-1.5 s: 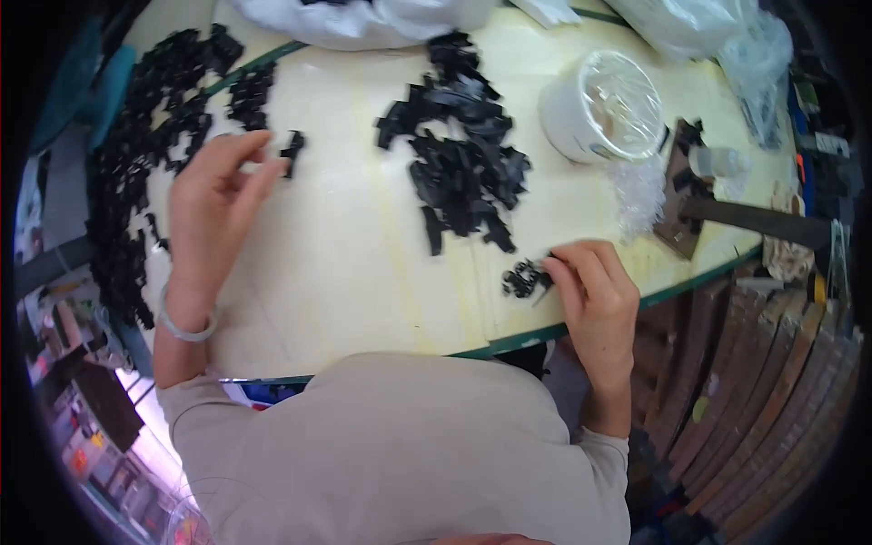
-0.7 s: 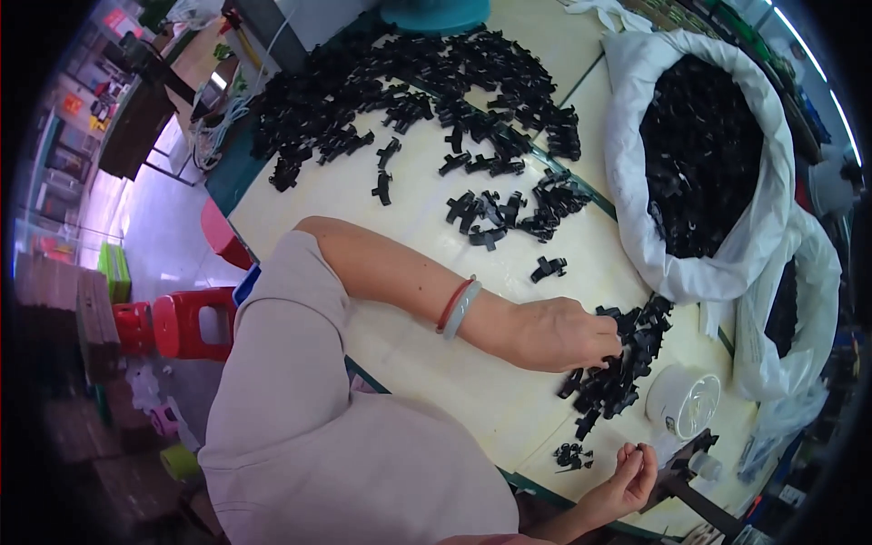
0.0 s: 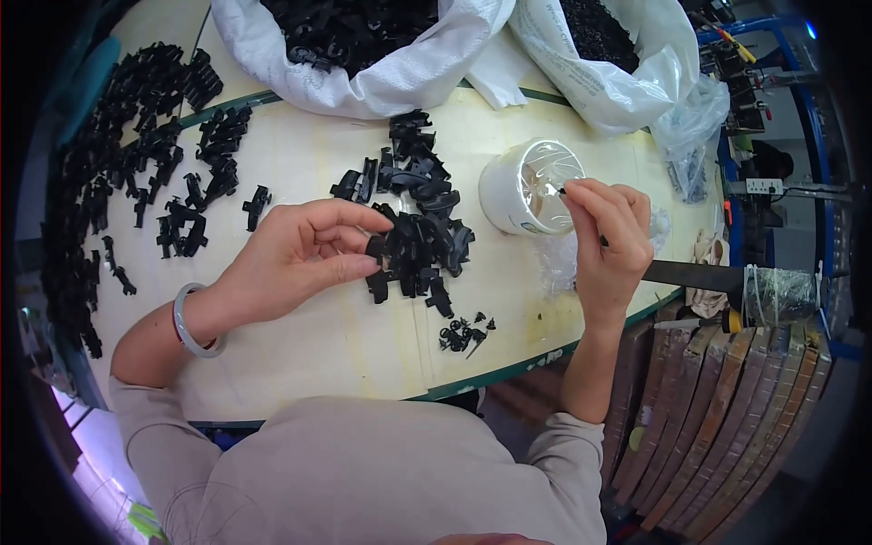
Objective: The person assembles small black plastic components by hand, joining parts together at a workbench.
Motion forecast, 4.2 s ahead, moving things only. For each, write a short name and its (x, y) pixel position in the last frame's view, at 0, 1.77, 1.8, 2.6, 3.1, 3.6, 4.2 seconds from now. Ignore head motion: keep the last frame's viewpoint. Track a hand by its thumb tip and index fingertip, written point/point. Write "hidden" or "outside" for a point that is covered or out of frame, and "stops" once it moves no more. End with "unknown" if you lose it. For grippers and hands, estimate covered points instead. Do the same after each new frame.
black curved plastic clip: (376, 249) (343, 261) (326, 250) hidden hidden hidden hidden
black curved plastic clip: (346, 187) (346, 187) (346, 187) (346, 187) (326, 200) (337, 206) (381, 250)
tiny black plastic cap: (561, 191) (350, 246) (334, 237) hidden hidden hidden hidden
tiny black plastic cap: hidden hidden hidden (534, 290) (546, 284) (572, 265) (551, 190)
left hand: (365, 266)/(387, 229) (331, 272)/(349, 243) (311, 256)/(328, 227) (349, 216)/(348, 163) (335, 226)/(335, 189) (325, 217)/(336, 174) (366, 262)/(391, 237)
right hand: (571, 203)/(578, 191) (501, 276)/(512, 250) (517, 278)/(525, 253) (538, 297)/(536, 281) (553, 291)/(551, 269) (579, 271)/(580, 250) (563, 205)/(563, 188)

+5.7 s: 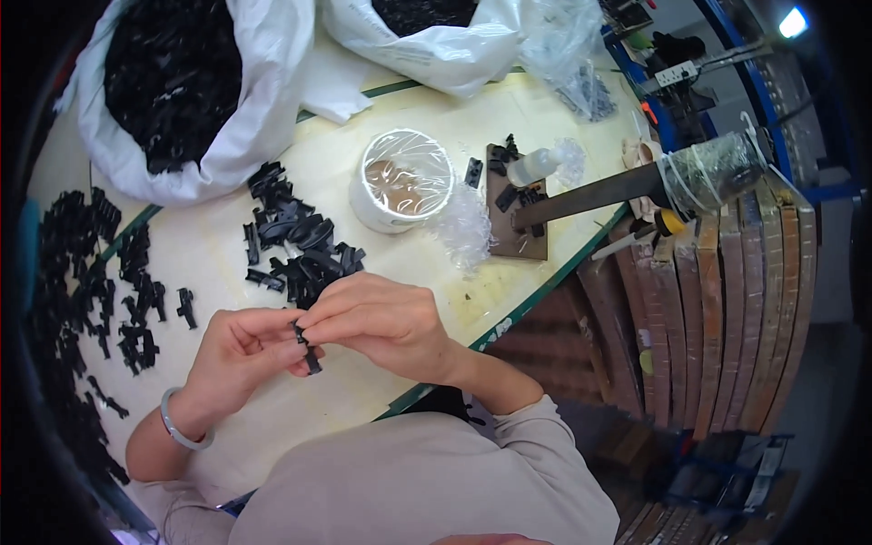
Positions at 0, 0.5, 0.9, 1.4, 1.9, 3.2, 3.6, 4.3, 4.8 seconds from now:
black curved plastic clip: (307, 349) (272, 331) (161, 302) stops
black curved plastic clip: (293, 329) (293, 329) (293, 329) (301, 337) (303, 351) (332, 359) stops
tiny black plastic cap: hidden hidden hidden (445, 296) (455, 280) (357, 339) stops
left hand: (301, 351)/(315, 321) (260, 339)/(269, 306) (174, 308)/(169, 277) (297, 353)/(296, 324) (291, 355)/(289, 338) (325, 352)/(332, 337) stops
right hand: (329, 340)/(315, 332) (326, 337)/(320, 315) (449, 320)/(445, 294) (447, 307)/(444, 294) (464, 288)/(452, 265) (367, 346)/(354, 333) (363, 345)/(350, 331) stops

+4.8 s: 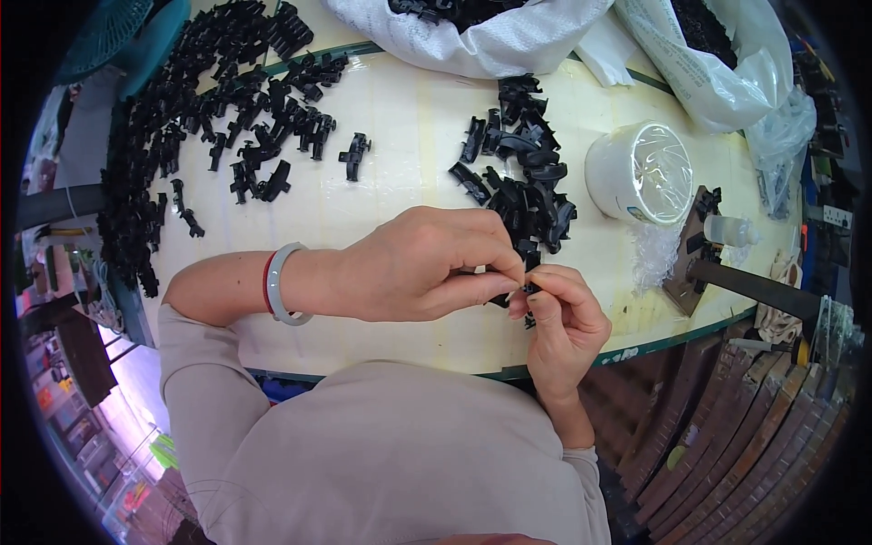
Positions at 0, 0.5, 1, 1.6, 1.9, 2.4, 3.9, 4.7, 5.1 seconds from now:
black curved plastic clip: (499, 298) (492, 303) (486, 306) (488, 306) (483, 309) (493, 268) (517, 264) (506, 260) (427, 199)
tiny black plastic cap: (529, 287) (526, 291) (520, 293) (518, 293) (519, 296) (689, 214) (547, 257) hidden hidden
left hand: (495, 287)/(509, 278) (491, 294)/(506, 285) (486, 298)/(502, 291) (486, 300)/(502, 291) (487, 305)/(502, 295) (490, 267)/(514, 253) (508, 260)/(530, 243) (484, 254)/(506, 235) (350, 170)/(358, 139)
right hand: (533, 294)/(532, 276) (531, 297)/(528, 281) (526, 299)/(520, 284) (521, 300)/(516, 286) (524, 302)/(519, 288) (677, 225)/(690, 213) (538, 273)/(554, 241) (554, 269)/(590, 223) (560, 317)/(567, 301)

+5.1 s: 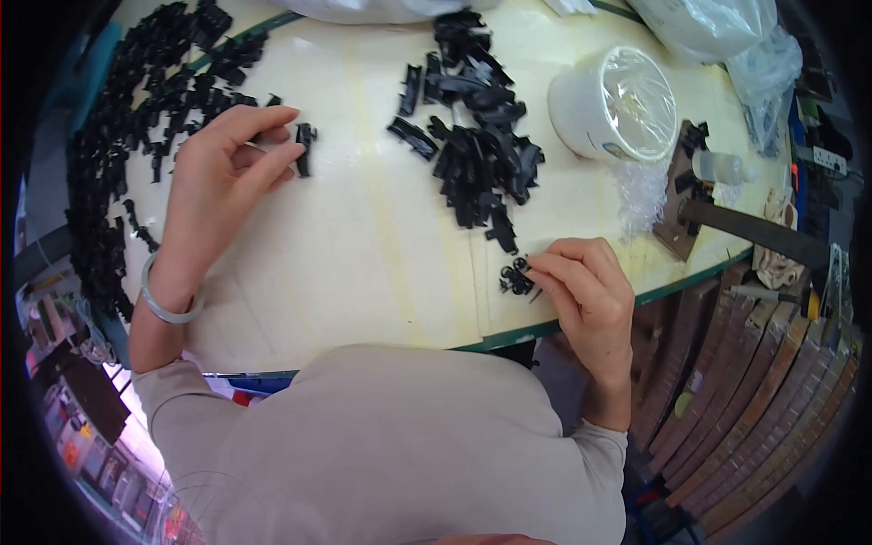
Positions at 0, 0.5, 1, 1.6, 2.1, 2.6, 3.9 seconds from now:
black curved plastic clip: (363, 167) (266, 119) stops
black curved plastic clip: (413, 138) (431, 145) (427, 197) (431, 208) (449, 219) (452, 231) (456, 245)
tiny black plastic cap: hidden (538, 261) (591, 221) (590, 218) (590, 221) (591, 222) (516, 235)
left hand: (289, 151)/(294, 117) (412, 155)/(426, 127) (420, 192)/(452, 160) (425, 205)/(449, 188) (444, 210)/(470, 199) (447, 223)/(475, 212) (448, 238)/(478, 222)
right hand: (544, 278)/(549, 260) (553, 258)/(557, 254) (604, 227)/(595, 207) (603, 232)/(591, 203) (601, 229)/(591, 201) (590, 230)/(591, 205) (513, 252)/(528, 229)

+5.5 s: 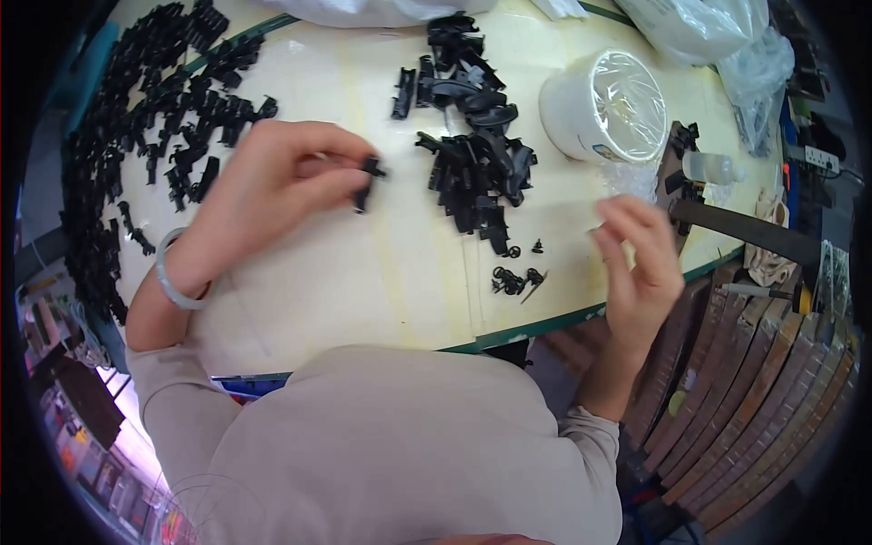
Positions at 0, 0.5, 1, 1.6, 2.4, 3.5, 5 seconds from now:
black curved plastic clip: (367, 183) hidden hidden (255, 138) stops
black curved plastic clip: (403, 93) (403, 93) (414, 101) (410, 184) (429, 190) (449, 220) (461, 259)
tiny black plastic cap: (537, 247) (568, 240) (606, 242) (607, 236) (666, 173) (609, 202) (472, 238)
left hand: (359, 183)/(375, 160) (357, 123)/(351, 87) (405, 120)/(404, 91) (402, 186)/(453, 150) (414, 205)/(435, 190) (439, 238)/(453, 226) (461, 252)/(469, 268)
right hand: (592, 232)/(603, 204) (570, 248)/(573, 239) (611, 247)/(607, 224) (608, 248)/(603, 219) (661, 192)/(671, 170) (613, 209)/(613, 189) (484, 253)/(490, 231)

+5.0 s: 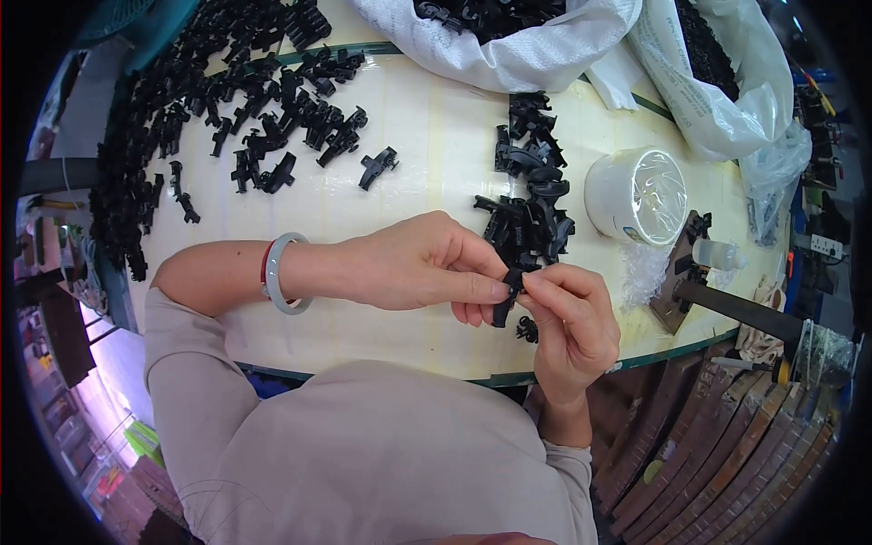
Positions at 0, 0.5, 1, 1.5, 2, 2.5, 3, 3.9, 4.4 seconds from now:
black curved plastic clip: (507, 296) (436, 226) (400, 190) (363, 154) stops
black curved plastic clip: (492, 207) (492, 207) (492, 207) (498, 209) (492, 214) (483, 248) (486, 266) (490, 273) (500, 267)
tiny black plastic cap: (522, 279) (447, 223) hidden hidden hidden hidden hidden hidden hidden
tiny black plastic cap: (543, 302) (543, 302) (598, 303) (613, 303) (613, 291) (612, 282) (629, 268) (667, 232) (654, 198)
left hand: (506, 291)/(505, 307) (421, 224)/(406, 230) (435, 197)/(433, 170) (475, 220)/(480, 196) (482, 225)/(490, 217) (466, 248)/(469, 242) (471, 268)/(500, 251) (478, 276)/(499, 259) (491, 270)/(503, 257)
right hand: (520, 296)/(534, 277) (594, 300)/(607, 281) (591, 313)/(596, 303) (616, 306)/(619, 278) (606, 299)/(611, 281) (642, 319)/(651, 311) (618, 294)/(625, 288) (672, 247)/(686, 234) (672, 214)/(669, 195)

